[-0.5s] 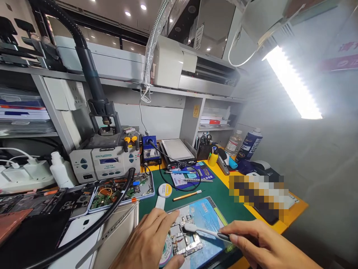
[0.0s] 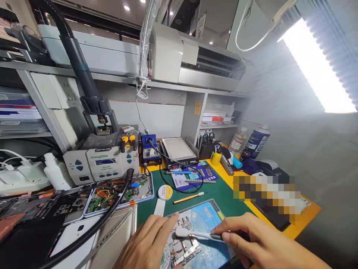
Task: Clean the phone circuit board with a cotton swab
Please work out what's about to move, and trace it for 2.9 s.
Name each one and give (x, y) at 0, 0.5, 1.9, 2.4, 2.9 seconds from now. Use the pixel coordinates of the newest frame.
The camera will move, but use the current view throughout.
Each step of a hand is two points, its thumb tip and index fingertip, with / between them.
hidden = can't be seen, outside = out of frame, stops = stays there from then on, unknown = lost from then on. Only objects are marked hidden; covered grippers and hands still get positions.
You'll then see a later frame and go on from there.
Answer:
white and gray toothbrush: (210, 237) (209, 233) (213, 229) (218, 234) (212, 222)
right hand: (226, 234)/(218, 237) (226, 227)/(221, 229) (227, 222)/(224, 225) (231, 227)/(227, 228) (224, 223)/(214, 221)

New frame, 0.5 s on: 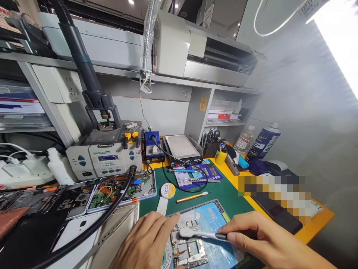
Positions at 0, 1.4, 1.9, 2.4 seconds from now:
white and gray toothbrush: (214, 236) (217, 232) (223, 237) (216, 225)
right hand: (232, 231)/(226, 231) (233, 225)/(229, 227) (237, 231)/(232, 231) (230, 226)/(219, 223)

